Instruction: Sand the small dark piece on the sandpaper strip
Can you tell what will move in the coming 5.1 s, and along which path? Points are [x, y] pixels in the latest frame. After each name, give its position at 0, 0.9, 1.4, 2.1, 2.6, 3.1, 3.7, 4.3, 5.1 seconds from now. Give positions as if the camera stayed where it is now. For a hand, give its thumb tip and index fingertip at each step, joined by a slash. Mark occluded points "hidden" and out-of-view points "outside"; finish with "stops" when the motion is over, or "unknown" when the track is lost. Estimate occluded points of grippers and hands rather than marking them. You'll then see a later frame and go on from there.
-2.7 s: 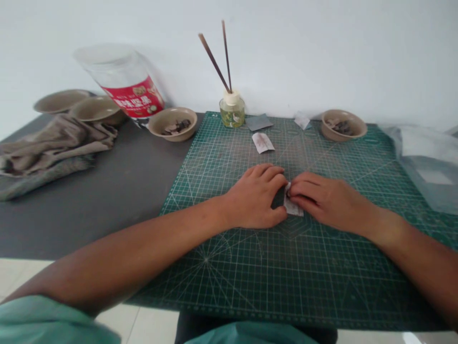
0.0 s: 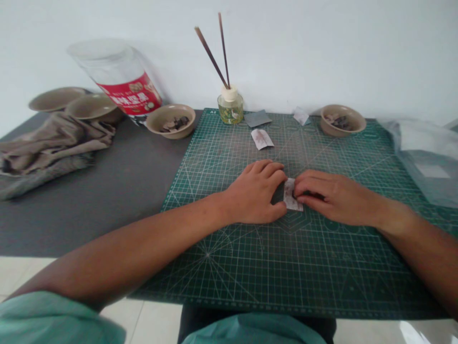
small dark flat piece: [295, 195] [290, 201] [285, 193] [290, 195] [295, 186] [296, 206] [296, 190] [290, 181] [297, 187]
right hand: [297, 197]/[294, 200] [293, 204]/[292, 207] [293, 196]/[291, 199] [296, 196]/[294, 201] [299, 195]/[298, 199] [296, 207]/[298, 212] [296, 196]/[296, 200] [297, 187]/[294, 190] [298, 194]/[299, 198]

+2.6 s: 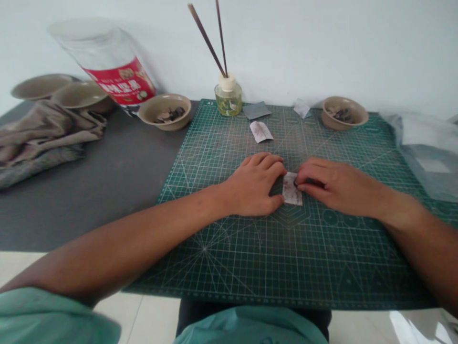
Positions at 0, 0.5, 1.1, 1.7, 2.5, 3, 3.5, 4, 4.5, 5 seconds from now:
small dark flat piece: [296, 183] [297, 202] [297, 186] [292, 177] [298, 183] [308, 163] [309, 150] [307, 147] [313, 152] [309, 153]
left hand: [282, 198]/[286, 177] [283, 200]/[287, 178] [282, 198]/[286, 177] [282, 198]/[286, 177] [284, 198]/[287, 177] [298, 190]/[291, 173] [311, 161]/[303, 149] [301, 149]/[312, 142] [308, 158]/[315, 146] [305, 159]/[313, 150]
right hand: [300, 192]/[299, 195] [297, 203]/[299, 208] [297, 192]/[297, 196] [298, 184]/[295, 186] [299, 190]/[301, 194] [304, 166]/[308, 169] [316, 148]/[316, 153] [324, 139]/[307, 152] [321, 144]/[315, 153] [314, 149]/[301, 159]

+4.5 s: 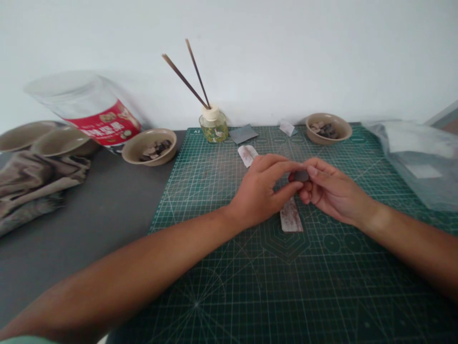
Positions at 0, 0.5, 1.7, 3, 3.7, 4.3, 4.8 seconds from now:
small dark flat piece: [301, 176] [298, 177] [316, 155] [307, 175] [299, 185] [299, 187] [300, 179]
left hand: [298, 181]/[303, 169] [295, 182]/[301, 172] [296, 193]/[292, 176] [310, 193]/[294, 195] [305, 194]/[305, 181] [307, 181]/[292, 193] [302, 189]/[300, 176]
right hand: [308, 169]/[304, 175] [301, 175]/[292, 182] [320, 149]/[308, 161] [310, 171]/[297, 173] [307, 182]/[296, 191] [303, 184]/[295, 191] [309, 175]/[303, 189]

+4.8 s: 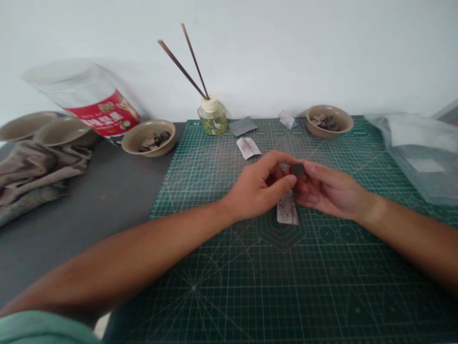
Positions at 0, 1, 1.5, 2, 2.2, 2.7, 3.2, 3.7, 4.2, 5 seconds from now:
small dark flat piece: [297, 170] [298, 171] [297, 168] [295, 166] [296, 167] [296, 170] [298, 169] [297, 172] [298, 178] [302, 180]
left hand: [298, 180]/[296, 167] [299, 179]/[300, 165] [297, 177]/[299, 161] [294, 176]/[297, 161] [294, 177]/[297, 162] [292, 180]/[298, 166] [297, 179]/[296, 167] [296, 179]/[297, 170] [300, 186]/[300, 175] [304, 188]/[302, 175]
right hand: [305, 165]/[299, 180] [304, 167]/[295, 175] [303, 166]/[298, 174] [301, 162]/[299, 172] [303, 161]/[299, 173] [300, 167]/[296, 173] [295, 169]/[295, 184] [301, 169]/[296, 191] [302, 176]/[300, 193] [306, 167]/[307, 194]

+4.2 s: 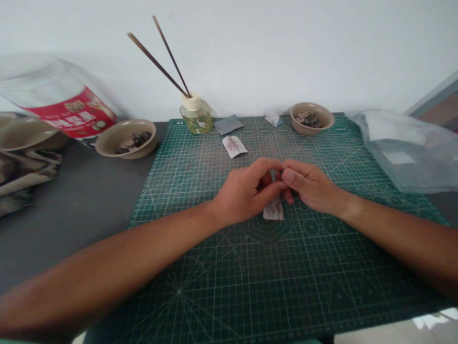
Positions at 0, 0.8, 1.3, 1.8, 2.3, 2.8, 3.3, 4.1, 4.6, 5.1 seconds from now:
small dark flat piece: [281, 175] [285, 177] [282, 163] [277, 168] [276, 169] [277, 167] [280, 169] [280, 166] [280, 171] [283, 173]
left hand: [284, 182]/[283, 172] [287, 185]/[285, 172] [278, 174]/[280, 162] [281, 179]/[280, 163] [281, 175]/[279, 171] [270, 163]/[278, 164] [275, 168]/[268, 168] [283, 175]/[276, 164] [286, 180]/[280, 170] [280, 187]/[282, 166]
right hand: [283, 172]/[284, 189] [286, 164]/[291, 190] [291, 159]/[285, 182] [283, 163]/[283, 186] [281, 168]/[283, 189] [281, 166]/[281, 188] [281, 163]/[281, 183] [288, 164]/[276, 175] [282, 168]/[279, 174] [283, 175]/[284, 179]

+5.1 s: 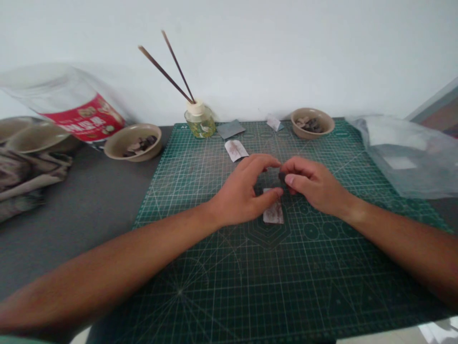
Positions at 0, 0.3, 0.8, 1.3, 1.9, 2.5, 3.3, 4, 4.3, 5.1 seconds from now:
small dark flat piece: [283, 177] [276, 203] [274, 208] [270, 208] [271, 209] [270, 208] [272, 197] [267, 200] [269, 213] [274, 213]
left hand: [280, 191]/[282, 170] [269, 218]/[275, 196] [262, 220]/[267, 195] [266, 223]/[267, 200] [263, 221]/[268, 194] stops
right hand: [282, 179]/[284, 183] [280, 205]/[282, 205] [270, 211]/[275, 205] [276, 216]/[272, 219] [277, 214]/[271, 220] [276, 212]/[273, 219] [277, 200]/[272, 205] [274, 204]/[268, 208] [275, 217]/[271, 222] [278, 214]/[275, 221]

